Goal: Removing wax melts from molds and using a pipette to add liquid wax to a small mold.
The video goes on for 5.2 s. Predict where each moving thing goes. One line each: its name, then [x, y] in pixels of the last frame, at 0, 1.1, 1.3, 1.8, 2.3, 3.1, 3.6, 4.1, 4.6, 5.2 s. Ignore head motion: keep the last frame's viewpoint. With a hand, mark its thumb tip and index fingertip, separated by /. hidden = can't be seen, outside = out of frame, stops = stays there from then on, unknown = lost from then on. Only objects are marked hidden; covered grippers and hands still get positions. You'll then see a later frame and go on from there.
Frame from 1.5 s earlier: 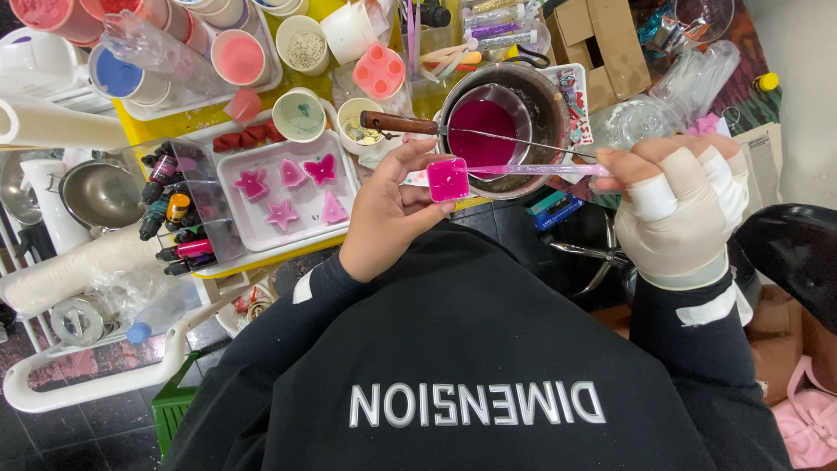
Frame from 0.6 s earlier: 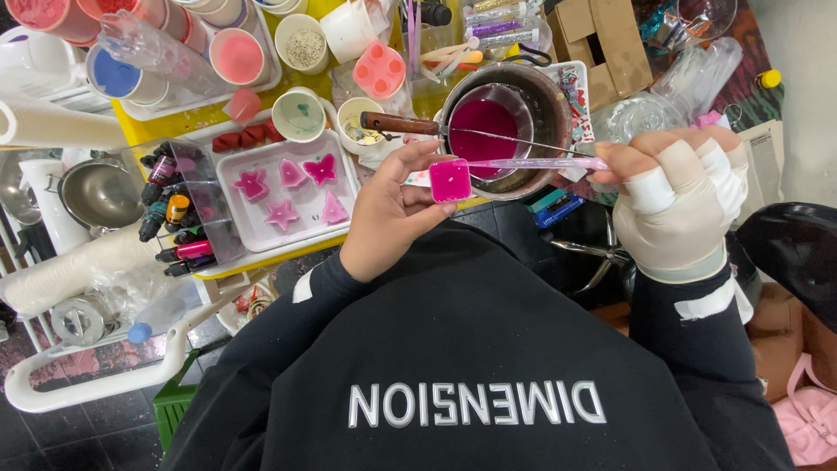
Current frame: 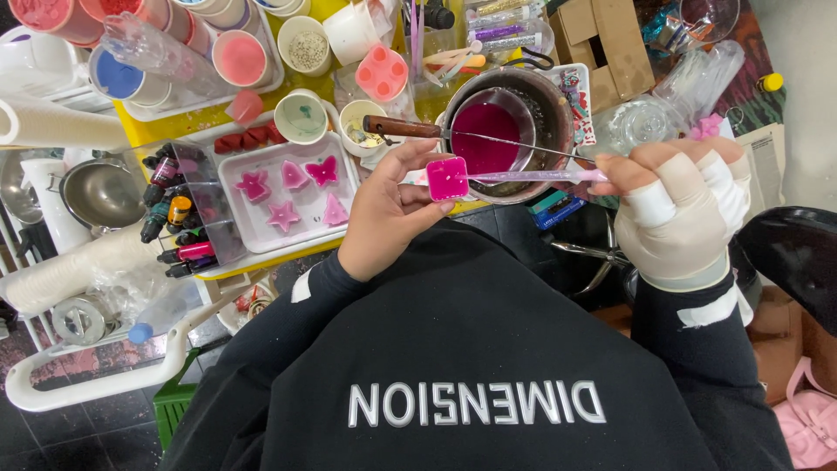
clear plastic pipette: [543, 175] [550, 194] [575, 156] [554, 120] [527, 171] [548, 168] [540, 127] [533, 127] [532, 126] [538, 125]
right hand: [598, 170]/[601, 165] [606, 190]/[618, 184] [639, 149]/[657, 150] [616, 118]/[627, 120] [576, 159]/[587, 160] [613, 167]/[627, 159] [600, 131]/[602, 140] [574, 130]/[576, 128] [565, 129]/[574, 131] [572, 130]/[585, 130]

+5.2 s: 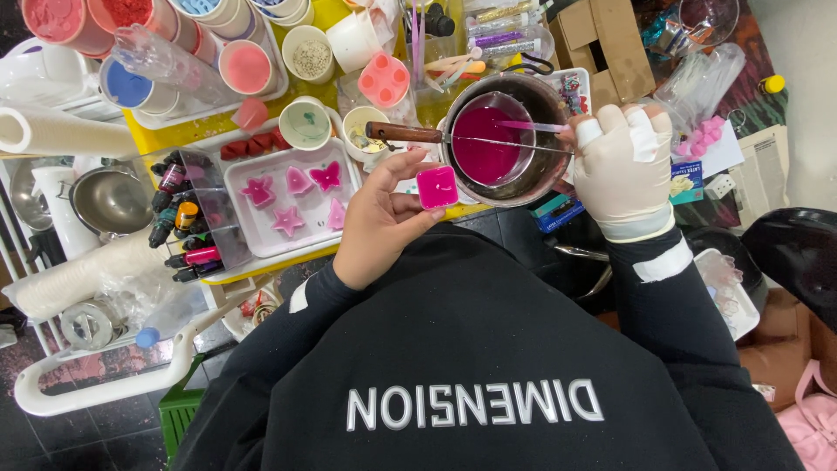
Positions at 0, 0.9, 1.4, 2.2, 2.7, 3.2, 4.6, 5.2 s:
clear plastic pipette: [536, 127] [542, 130] [545, 132] [538, 188] [528, 184] [534, 175] [536, 184] [540, 123]
right hand: [569, 132]/[583, 131] [593, 146]/[596, 135] [597, 149]/[596, 141] [598, 182]/[601, 178] [583, 175]/[590, 172] [595, 165]/[596, 161] [598, 177]/[604, 176] [584, 134]/[594, 129]

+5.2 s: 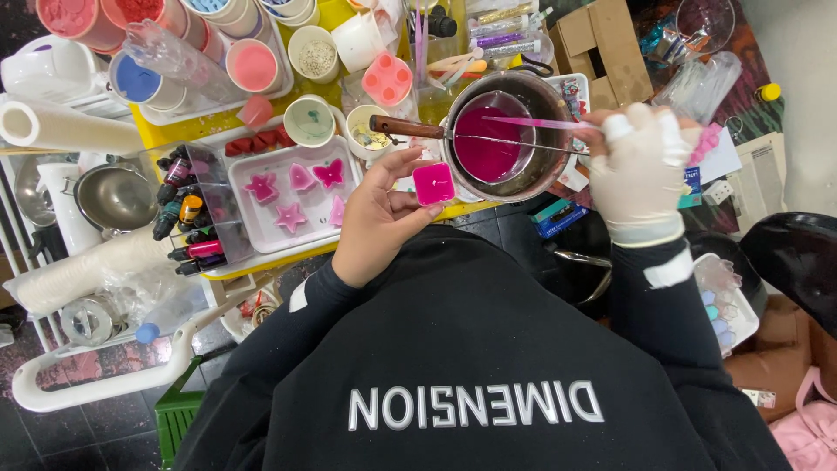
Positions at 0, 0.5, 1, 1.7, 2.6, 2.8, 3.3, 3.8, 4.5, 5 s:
clear plastic pipette: [544, 123] [534, 129] [535, 138] stops
square mold with magenta wax: [433, 183] [430, 186] [428, 187] [401, 203] [344, 226] [340, 228] [336, 218] stops
light pink triangular mold: [337, 211] [337, 211] [337, 211] [337, 211] [337, 211] [337, 211] [337, 211] [339, 214] [313, 209] [293, 215]
left hand: [435, 207]/[419, 148] [433, 212]/[415, 151] [430, 212]/[414, 153] [409, 227]/[385, 165] [363, 244]/[339, 180] [358, 246]/[335, 179] [316, 231]/[309, 207] [359, 223]/[327, 204] [319, 222]/[299, 205] [307, 220]/[274, 190]
right hand: [586, 134]/[597, 129] [568, 134]/[579, 117] [571, 142]/[583, 113] [444, 233]/[426, 187] [363, 246]/[333, 211] [359, 248]/[332, 212] [362, 237]/[344, 200] [360, 226]/[344, 192] [355, 225]/[339, 194] [354, 225]/[339, 199]

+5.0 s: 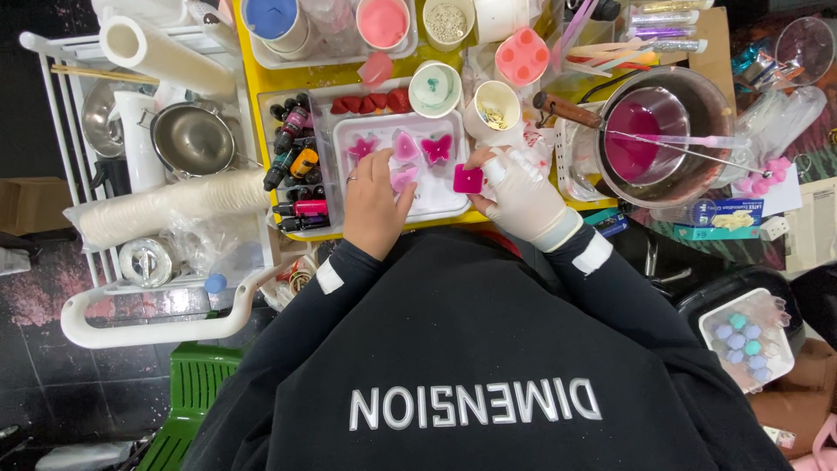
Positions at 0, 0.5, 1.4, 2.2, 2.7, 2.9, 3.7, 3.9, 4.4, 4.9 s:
square mold with magenta wax: [468, 179] [449, 182] [443, 182] stops
left hand: [412, 186]/[390, 149] [409, 189]/[386, 150] [410, 167]/[398, 138] [421, 163]/[409, 126] [422, 157]/[399, 134] [418, 155]/[400, 129] [415, 156]/[391, 114] [419, 151]/[396, 116] [382, 159]/[362, 133] [375, 153]/[360, 125]
right hand: [472, 197]/[472, 168] [453, 199]/[453, 171] [449, 197]/[445, 168] [452, 200]/[444, 168] [452, 199]/[446, 170] [453, 198]/[448, 172] [471, 189]/[475, 176] [476, 188]/[479, 176] stops

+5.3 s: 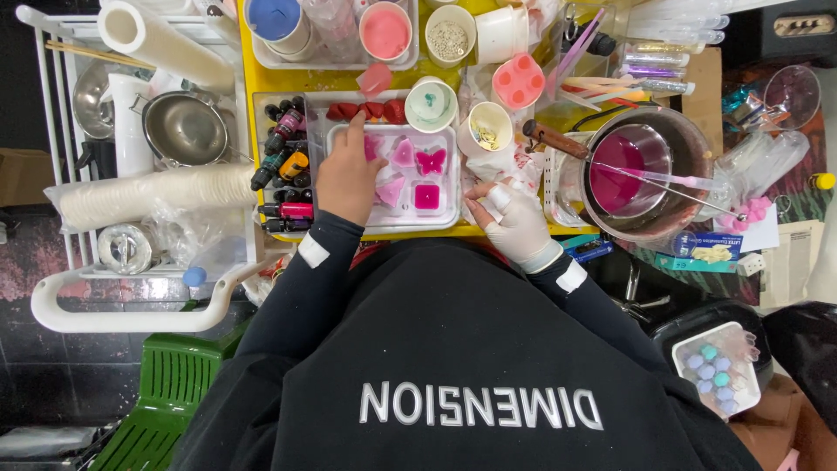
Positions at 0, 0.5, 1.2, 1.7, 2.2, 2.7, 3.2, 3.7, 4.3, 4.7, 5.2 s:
clear plastic pipette: [658, 177] [658, 177] [658, 177] [658, 177] [658, 177] [659, 183] [658, 173] [675, 178] [672, 175] [674, 175] [669, 171]
pink star mold: hidden [370, 195] [383, 187] [524, 232] [561, 222] [549, 210] [538, 206] [554, 208] stops
left hand: [383, 162]/[359, 114] [369, 211]/[354, 175] [385, 203]/[367, 163] [510, 254]/[540, 200] [549, 240]/[553, 202] [542, 230]/[538, 195] [532, 225]/[526, 193] [546, 227]/[541, 193] [542, 231]/[540, 198] stops
right hand: [471, 206]/[471, 194] [467, 205]/[470, 197] [474, 210]/[474, 196] [532, 242]/[524, 201] [623, 251]/[636, 222] [686, 187]/[697, 165] [679, 184]/[681, 174] [698, 196]/[708, 183] [699, 193]/[707, 184] [697, 190]/[709, 180] [690, 187]/[702, 172]

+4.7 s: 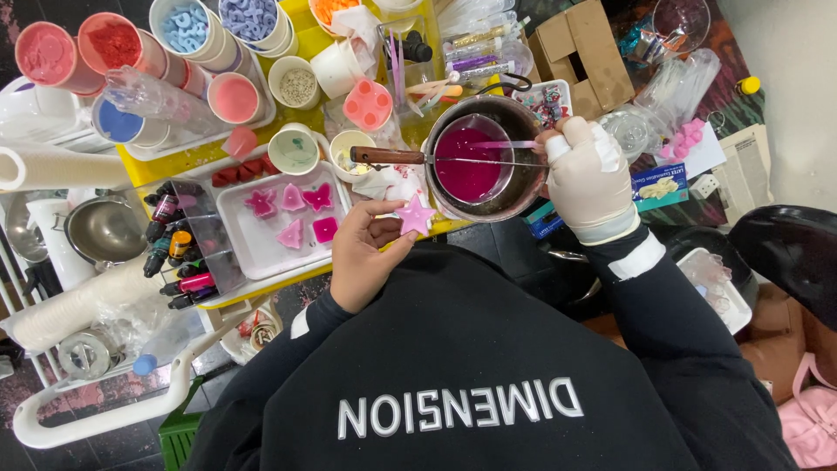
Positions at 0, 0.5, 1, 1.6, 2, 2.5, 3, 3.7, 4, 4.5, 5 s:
clear plastic pipette: [510, 145] [505, 142] [531, 134] [575, 143] [565, 179] [543, 186] [538, 186] [538, 190] [536, 195] [531, 192] [526, 203]
pink star mold: [415, 216] [417, 211] [429, 196] [445, 183] [455, 194] [446, 206] stops
left hand: [413, 236]/[399, 206] [413, 232]/[403, 204] [425, 216]/[414, 183] [442, 201]/[428, 173] [447, 216]/[436, 179] [437, 226]/[426, 195] stops
right hand: [543, 150]/[546, 138] [536, 148]/[539, 132] [555, 132]/[561, 119] [634, 139]/[625, 133] [631, 192]/[625, 173] [599, 195]/[591, 177] [593, 191]/[591, 178] [581, 205]/[593, 184] [571, 207]/[587, 191] [563, 213]/[579, 192] [555, 226]/[571, 202]

